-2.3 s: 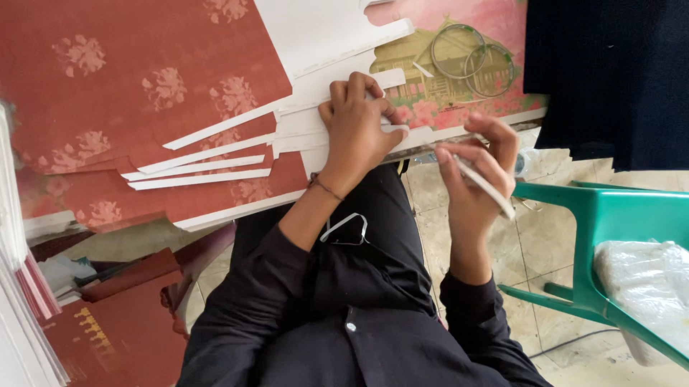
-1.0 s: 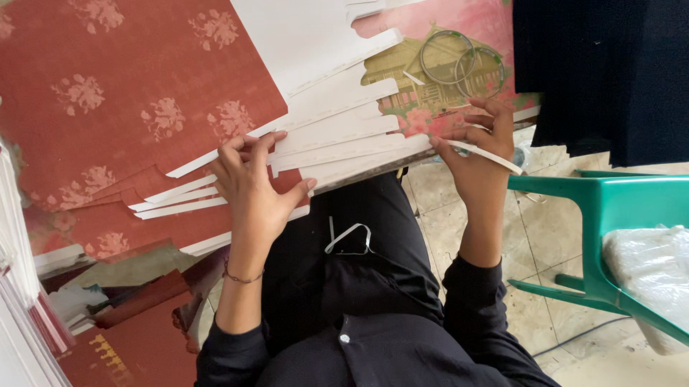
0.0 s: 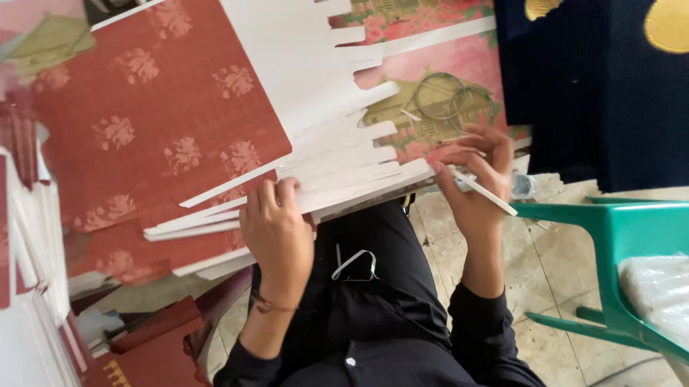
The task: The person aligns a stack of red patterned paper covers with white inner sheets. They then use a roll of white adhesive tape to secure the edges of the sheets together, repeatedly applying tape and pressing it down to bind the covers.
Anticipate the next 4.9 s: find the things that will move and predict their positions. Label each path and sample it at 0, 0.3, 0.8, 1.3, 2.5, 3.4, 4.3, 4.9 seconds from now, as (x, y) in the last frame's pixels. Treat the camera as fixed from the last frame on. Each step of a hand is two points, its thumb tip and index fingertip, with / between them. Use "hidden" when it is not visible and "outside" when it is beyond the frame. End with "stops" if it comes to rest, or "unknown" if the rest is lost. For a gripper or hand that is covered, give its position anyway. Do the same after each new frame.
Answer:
roll of white adhesive tape: (482, 191) (447, 196) (442, 201) (444, 227) (477, 192) (467, 192) (437, 213) (397, 228)
fanned stack of red floral and white paper covers: (228, 129) (226, 126) (235, 141) (235, 141) (235, 141) (239, 125) stops
left hand: (290, 205)/(296, 193) (297, 203)/(299, 172) (383, 187)/(379, 157) (392, 184)/(378, 156) (318, 224)/(289, 179) (273, 209)/(286, 184) (390, 186)/(379, 154) (316, 203)/(291, 157)
right hand: (438, 165)/(446, 163) (408, 180)/(412, 174) (408, 178)/(409, 167) (404, 196)/(406, 193) (428, 175)/(441, 175) (421, 167)/(435, 166) (399, 187)/(402, 185) (353, 211)/(356, 206)

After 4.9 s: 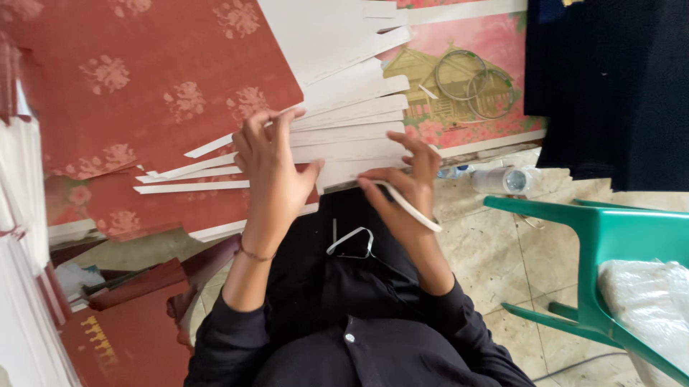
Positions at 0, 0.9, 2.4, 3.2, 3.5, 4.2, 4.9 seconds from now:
roll of white adhesive tape: (407, 205) (490, 175) (467, 181) (471, 200) (389, 206) (475, 176) (498, 169)
fanned stack of red floral and white paper covers: (239, 86) (239, 86) (239, 86) (239, 86) (239, 86) (239, 86) (242, 72)
left hand: (322, 172)/(302, 119) (322, 193)/(294, 138) (402, 159)/(394, 141) (401, 154)/(390, 126) (315, 185)/(292, 138) (316, 189)/(289, 142) (301, 175)/(311, 156)
right hand: (362, 183)/(366, 178) (446, 158)/(458, 157) (430, 156)/(434, 151) (429, 168)/(434, 160) (343, 186)/(346, 183) (423, 158)/(439, 156) (452, 138)/(465, 140)

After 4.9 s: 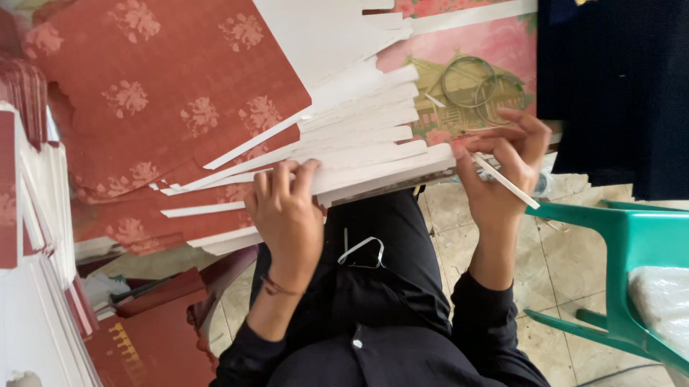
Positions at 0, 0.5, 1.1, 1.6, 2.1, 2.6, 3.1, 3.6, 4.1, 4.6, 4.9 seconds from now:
roll of white adhesive tape: (506, 182) (464, 192) (465, 199) (484, 212) (373, 215) (379, 219) (491, 188) (496, 188) (475, 189) (461, 195) (452, 206)
left hand: (309, 191)/(318, 173) (369, 186)/(372, 167) (411, 171)/(409, 147) (382, 144)/(375, 127) (285, 176)/(284, 195) (326, 203)/(303, 155) (320, 201)/(296, 150) (365, 203)/(353, 160) (275, 179)/(284, 146) (402, 170)/(400, 103) (411, 171)/(392, 106)
right hand: (458, 151)/(471, 153) (428, 173)/(430, 169) (425, 171)/(430, 168) (438, 185)/(444, 174) (329, 202)/(332, 201) (334, 199)/(335, 192) (444, 169)/(459, 169) (451, 155)/(468, 158) (431, 162)/(443, 161) (427, 171)/(433, 166) (421, 174)/(427, 174)

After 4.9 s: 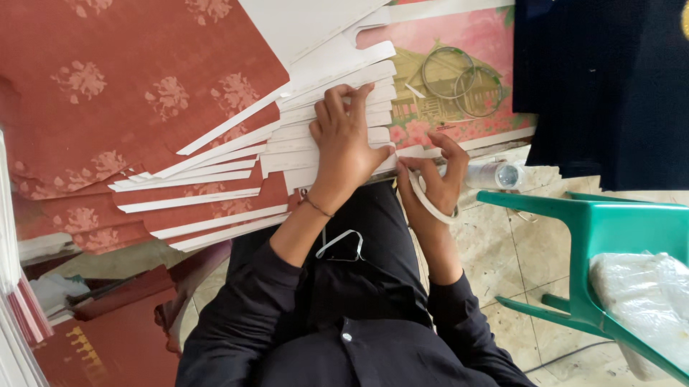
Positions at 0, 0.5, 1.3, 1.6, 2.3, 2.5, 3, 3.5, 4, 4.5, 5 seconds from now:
roll of white adhesive tape: (431, 198) (438, 192) (463, 211) (379, 205) (436, 192) (468, 179) (457, 179) (464, 178) (448, 169) (441, 176) (441, 199)
left hand: (390, 162)/(371, 94) (387, 163)/(380, 99) (388, 156)/(380, 109) (300, 181)/(267, 126) (293, 196)/(256, 145) (291, 196)/(254, 147) (331, 189)/(304, 138) (258, 165)/(267, 157) (376, 158)/(382, 134) (395, 157)/(384, 150) (394, 154)/(386, 140)
right hand: (401, 165)/(406, 165) (405, 161)/(411, 159) (420, 175)/(427, 169) (336, 189)/(338, 183) (383, 170)/(397, 167) (419, 165)/(434, 164) (419, 165)/(431, 163) (415, 152)/(428, 150) (408, 154)/(415, 151) (405, 151)/(413, 148) (409, 167)/(415, 160)

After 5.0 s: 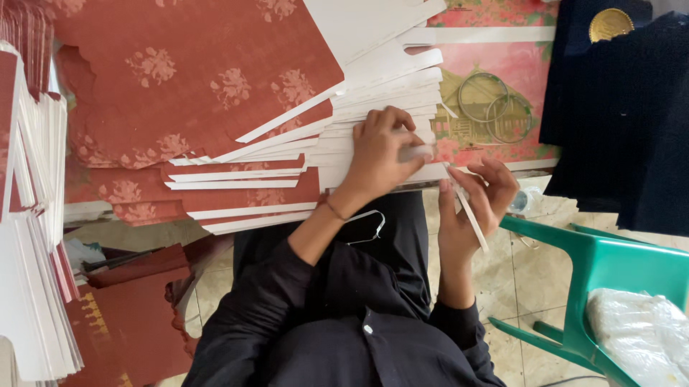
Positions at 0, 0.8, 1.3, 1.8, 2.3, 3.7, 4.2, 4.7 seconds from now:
roll of white adhesive tape: (469, 216) (383, 210) (476, 203) (486, 199) (509, 199) (460, 234) (378, 225) (419, 216)
left hand: (425, 167)/(419, 152) (323, 189)/(305, 136) (328, 193)/(306, 133) (349, 190)/(323, 132) (318, 146)/(318, 148) (375, 176)/(377, 140) (323, 197)/(304, 143) (327, 199)/(310, 143)
right hand: (442, 181)/(449, 176) (340, 189)/(342, 184) (428, 174)/(440, 175) (451, 180)/(461, 178) (471, 157)/(481, 160) (420, 199)/(427, 189) (334, 193)/(337, 193) (375, 187)/(383, 179)

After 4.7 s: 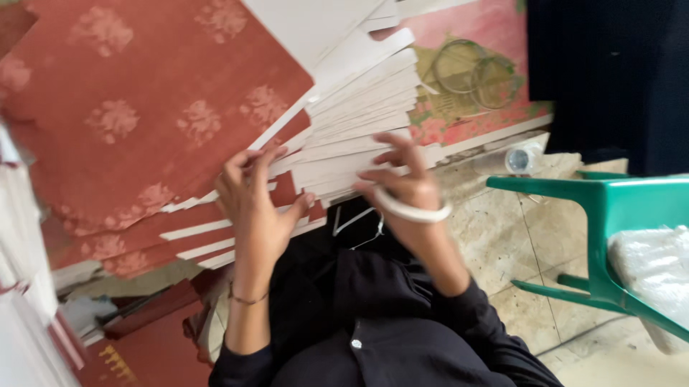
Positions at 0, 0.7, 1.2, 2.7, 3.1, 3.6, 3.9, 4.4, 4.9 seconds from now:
roll of white adhesive tape: (412, 206) (489, 184) (489, 182) (388, 214) (378, 221) (485, 179) (473, 181) (487, 173) (474, 170)
fanned stack of red floral and white paper covers: (252, 90) (252, 90) (237, 81) (246, 88) (246, 88) (246, 88) (246, 88) (243, 73) (258, 85)
left hand: (314, 206)/(283, 153) (359, 201)/(343, 160) (299, 181)/(302, 163) (310, 203)/(279, 155) (315, 206)/(276, 153) (315, 205)/(276, 154) (357, 195)/(327, 142) (316, 165)/(322, 154) (407, 156)/(404, 136)
right hand: (360, 185)/(367, 175) (447, 162)/(460, 163) (443, 154)/(456, 155) (340, 203)/(343, 198) (330, 196)/(332, 191) (437, 165)/(450, 162) (436, 165)/(447, 162) (444, 147)/(452, 141) (437, 146)/(442, 140)

